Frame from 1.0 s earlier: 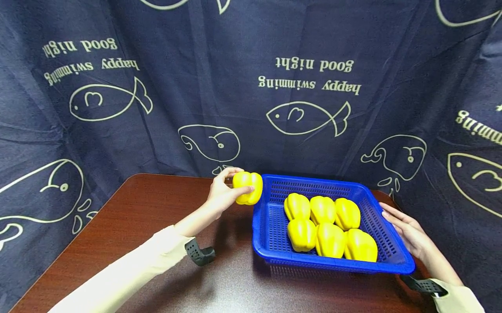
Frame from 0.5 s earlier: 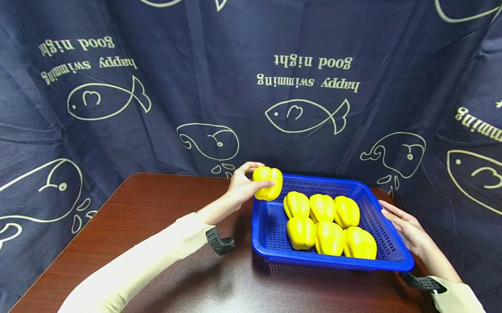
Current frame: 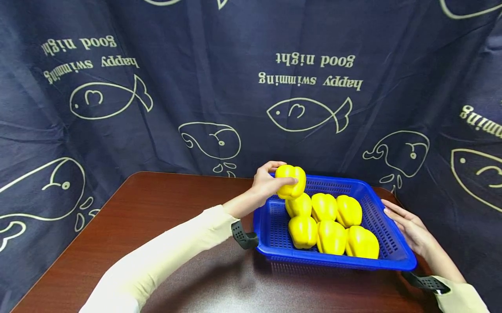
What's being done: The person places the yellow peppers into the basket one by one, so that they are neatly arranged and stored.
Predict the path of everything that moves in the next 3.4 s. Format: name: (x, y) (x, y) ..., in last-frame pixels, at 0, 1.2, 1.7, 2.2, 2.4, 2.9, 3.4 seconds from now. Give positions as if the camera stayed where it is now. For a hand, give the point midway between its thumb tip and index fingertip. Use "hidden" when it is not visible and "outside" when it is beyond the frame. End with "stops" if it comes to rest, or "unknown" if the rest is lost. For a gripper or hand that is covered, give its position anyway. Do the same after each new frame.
yellow bell pepper: (290, 182) (337, 190) (346, 199) (349, 207) (350, 210) stops
left hand: (292, 174) (339, 181) (349, 192) (352, 199) stops

